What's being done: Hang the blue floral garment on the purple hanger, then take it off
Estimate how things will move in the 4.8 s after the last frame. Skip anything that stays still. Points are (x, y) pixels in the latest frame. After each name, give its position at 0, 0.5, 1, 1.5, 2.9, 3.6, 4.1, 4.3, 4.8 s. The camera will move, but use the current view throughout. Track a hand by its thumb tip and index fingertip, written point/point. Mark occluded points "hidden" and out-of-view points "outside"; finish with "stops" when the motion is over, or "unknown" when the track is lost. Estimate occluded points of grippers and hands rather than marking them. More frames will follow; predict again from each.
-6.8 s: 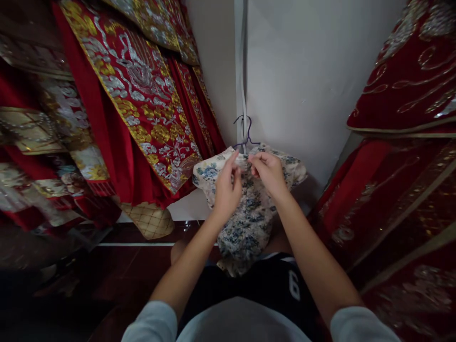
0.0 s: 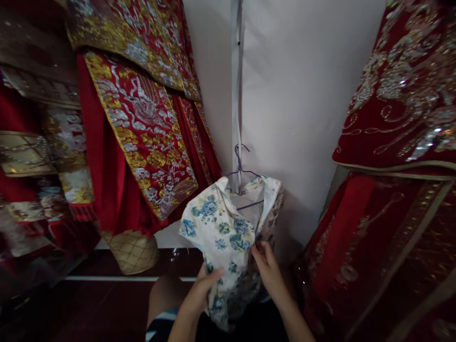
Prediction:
white and blue floral garment: (231, 242) (227, 242) (240, 236) (237, 230) (245, 237) (239, 305) (256, 277) (237, 257) (234, 246)
left hand: (228, 262)/(222, 253) (211, 261)/(208, 254) (238, 267)/(238, 261) (242, 273)/(246, 278) unknown
right hand: (253, 247)/(253, 247) (248, 243)/(250, 252) (241, 263)/(240, 275) (244, 192)/(242, 196) (255, 247)/(256, 257) (239, 286)/(233, 267) (273, 237)/(276, 236) (259, 207)/(260, 212) (260, 200)/(267, 210)

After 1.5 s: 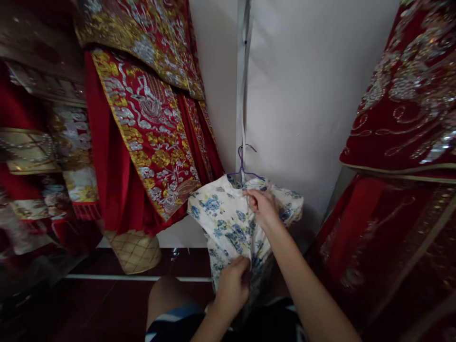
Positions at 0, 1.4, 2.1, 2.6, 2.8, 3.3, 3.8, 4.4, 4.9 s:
white and blue floral garment: (241, 230) (248, 237) (244, 306) (260, 278) (241, 257) (238, 245) (244, 251) (245, 238) (257, 233)
right hand: (248, 192)/(246, 196) (259, 247)/(259, 257) (243, 287)/(237, 267) (278, 237)/(280, 237) (262, 207)/(264, 212) (264, 200)/(270, 210) (265, 207)/(276, 217) (291, 209)/(301, 185) (297, 185)/(288, 194)

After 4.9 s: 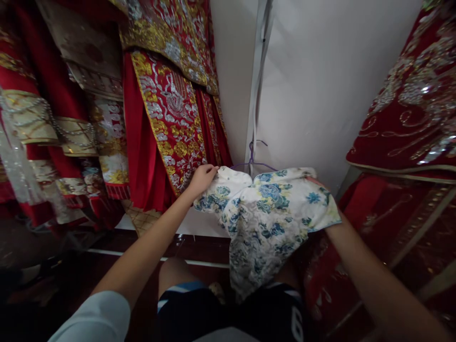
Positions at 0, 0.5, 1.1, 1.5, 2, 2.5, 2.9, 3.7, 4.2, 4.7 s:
white and blue floral garment: (262, 220) (249, 230) (246, 230) (179, 278) (246, 214) (247, 228) (240, 222) (245, 222) (248, 222) (256, 227)
purple wire hanger: (252, 165) (252, 168) (213, 174) (201, 211) (274, 167) (258, 173) stops
left hand: (218, 167)/(217, 175) (220, 178)/(220, 182) (214, 166)/(213, 180) (229, 168)/(239, 193) (206, 194)/(225, 200) (229, 240)/(227, 235) (236, 251)/(234, 241) (244, 260)/(243, 253) (258, 274)/(264, 278) (254, 195)/(255, 181)

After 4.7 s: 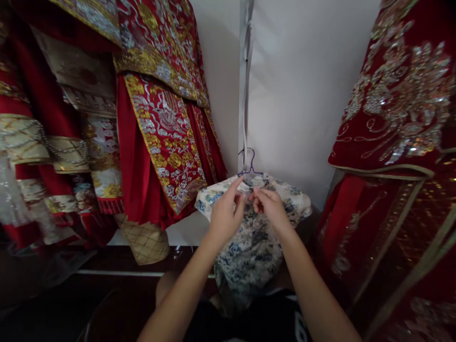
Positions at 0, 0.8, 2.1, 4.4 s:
white and blue floral garment: (249, 233) (237, 232) (237, 249) (251, 231)
left hand: (246, 201)/(246, 188) (189, 206)/(188, 213) (215, 247)/(211, 255) (202, 192)/(202, 193)
right hand: (253, 187)/(251, 200) (246, 229)/(247, 243) (261, 202)/(260, 200) (283, 198)/(277, 195)

